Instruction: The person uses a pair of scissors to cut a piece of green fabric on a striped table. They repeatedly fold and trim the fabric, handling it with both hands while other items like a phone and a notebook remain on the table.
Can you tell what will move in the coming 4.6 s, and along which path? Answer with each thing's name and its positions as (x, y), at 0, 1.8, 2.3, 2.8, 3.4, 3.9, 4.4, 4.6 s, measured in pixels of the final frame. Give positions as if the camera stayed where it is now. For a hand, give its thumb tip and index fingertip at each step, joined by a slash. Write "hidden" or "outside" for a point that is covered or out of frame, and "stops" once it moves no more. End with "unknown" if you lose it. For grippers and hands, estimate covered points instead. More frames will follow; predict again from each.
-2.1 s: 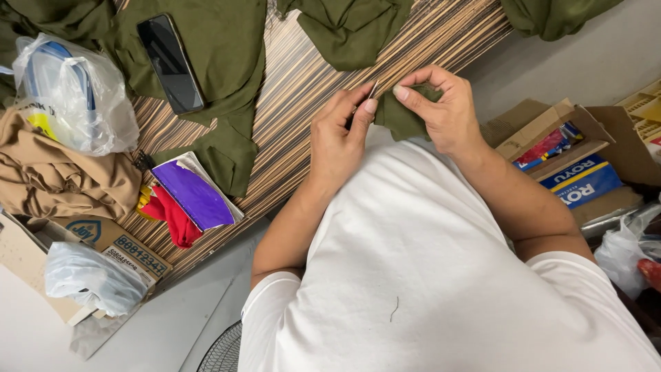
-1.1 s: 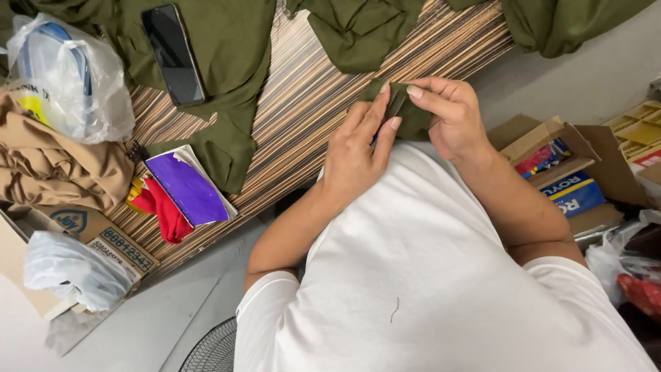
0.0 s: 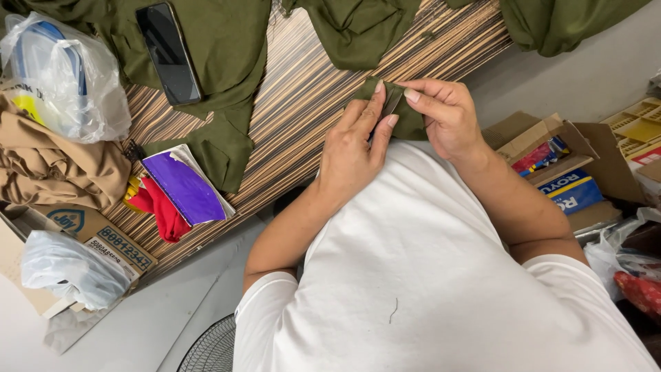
small thread snips: (384, 113) (382, 81) (377, 82) (369, 92) (379, 145) (346, 166) (343, 156) (342, 158)
small green fabric scrap: (406, 112) hidden hidden hidden (411, 119) (377, 144) (368, 151) (368, 155)
left hand: (393, 119)/(384, 85) (398, 81)/(393, 51) (392, 84)/(387, 55) (398, 93)/(384, 70) (395, 140)/(397, 132) (351, 166)/(351, 132) (352, 158)/(345, 126) (350, 159)/(345, 125)

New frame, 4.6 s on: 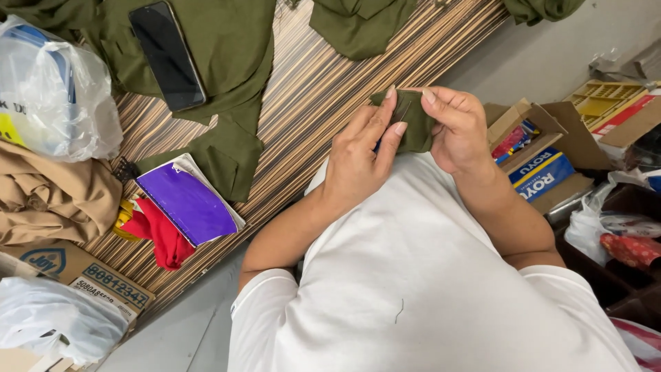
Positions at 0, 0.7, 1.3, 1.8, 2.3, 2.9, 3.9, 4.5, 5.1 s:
small thread snips: (391, 126) (392, 126) (386, 122) (389, 119) (416, 117) (431, 111) (420, 88) (424, 89) (428, 88)
small green fabric scrap: (412, 123) (413, 125) (404, 122) (411, 121) (445, 113) (455, 98) (446, 81) (448, 94) (448, 88)
left hand: (399, 127)/(394, 90) (401, 126)/(396, 91) (401, 122)/(390, 86) (400, 122)/(390, 88) (429, 117)/(421, 81) (451, 102)/(443, 70) (441, 79)/(433, 46) (444, 84)/(436, 55) (443, 83)/(437, 57)
right hand: (425, 95)/(408, 92) (425, 96)/(407, 96) (412, 100)/(400, 105) (409, 108)/(405, 109) (432, 101)/(431, 100) (444, 82)/(440, 85) (431, 76)/(428, 78) (431, 78)/(429, 75) (433, 68)/(430, 71)

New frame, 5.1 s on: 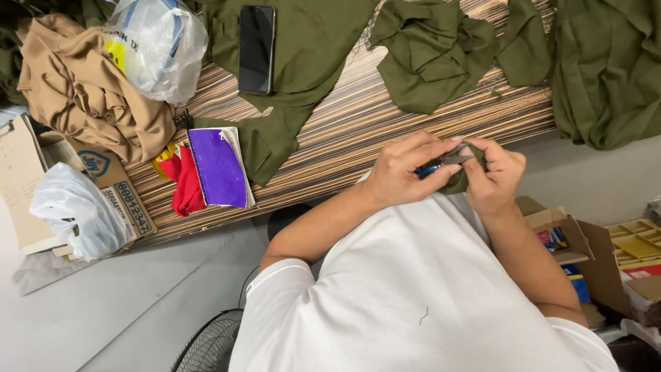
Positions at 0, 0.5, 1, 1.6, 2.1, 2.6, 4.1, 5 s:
small thread snips: (441, 162) (424, 149) (412, 143) (415, 143) (442, 169) (443, 167) (438, 154) (435, 159)
small green fabric scrap: (463, 168) (446, 170) (448, 165) (452, 173) (465, 171) (461, 175) (456, 171) (455, 177)
left hand: (456, 163)/(457, 141) (437, 157)/(439, 135) (439, 147)/(435, 146) (435, 145)/(432, 154) (449, 172)/(458, 136) (451, 172)/(455, 137) (451, 160)/(450, 125) (450, 162)/(451, 131)
right hand: (461, 146)/(458, 148) (453, 146)/(446, 150) (468, 138)/(454, 136) (455, 155)/(450, 144) (470, 141)/(461, 137) (474, 145)/(458, 143) (453, 143)/(450, 140) (446, 156)/(448, 147)

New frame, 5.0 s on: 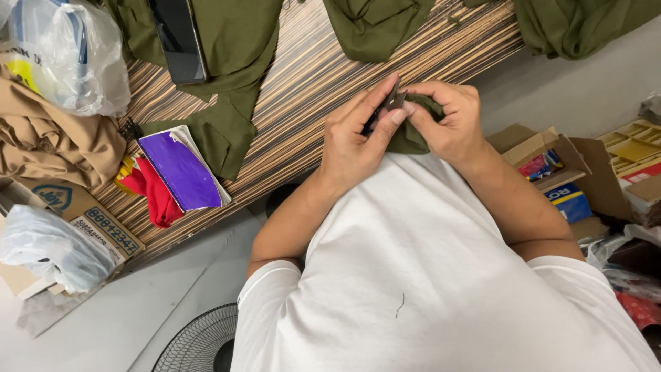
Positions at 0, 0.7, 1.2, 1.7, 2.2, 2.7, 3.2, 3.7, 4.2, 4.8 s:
small thread snips: (383, 111) (365, 109) (361, 104) (354, 131) (354, 167) (277, 130) (333, 147) (347, 137) (364, 153) (362, 153)
small green fabric scrap: (413, 125) (423, 141) (413, 149) (390, 160) (377, 174) (415, 175) (394, 163) (394, 150) (390, 156) (388, 158)
left hand: (401, 110)/(393, 74) (383, 98)/(395, 92) (394, 102)/(396, 109) (371, 132)/(372, 145) (363, 163)/(360, 168) (300, 129)/(304, 133) (355, 142)/(356, 150) (350, 150)/(352, 108) (376, 160)/(372, 122) (375, 160)/(371, 122)
right hand: (401, 103)/(401, 92) (427, 111)/(420, 106) (420, 123)/(416, 106) (395, 144)/(393, 139) (385, 166)/(384, 173) (427, 147)/(425, 159) (428, 133)/(417, 138) (402, 124)/(399, 121) (408, 122)/(395, 123) (408, 124)/(393, 125)

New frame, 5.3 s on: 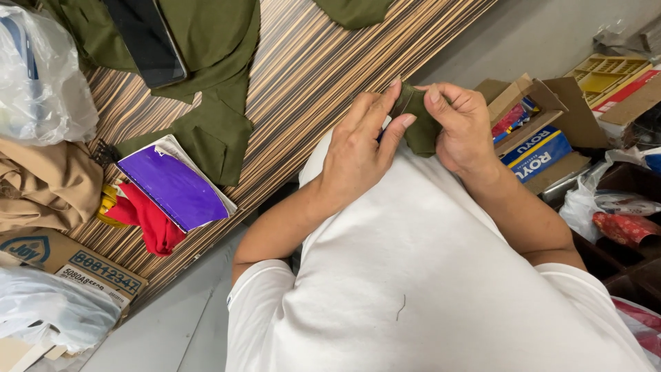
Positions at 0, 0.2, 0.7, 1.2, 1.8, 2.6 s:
small thread snips: (391, 117) (386, 112) (391, 119) (379, 134) (301, 108) (363, 110)
small green fabric scrap: (419, 121) (415, 120) (426, 124) (413, 131) (418, 131) (433, 133)
left hand: (408, 118)/(398, 80) (406, 115)/(394, 76) (409, 120)/(400, 86) (398, 130)/(391, 101) (322, 98)/(316, 77) (392, 104)/(390, 115)
right hand: (426, 85)/(411, 91) (419, 91)/(409, 96) (407, 105)/(409, 104) (404, 116)/(408, 123) (407, 110)/(400, 108) (427, 117)/(418, 110)

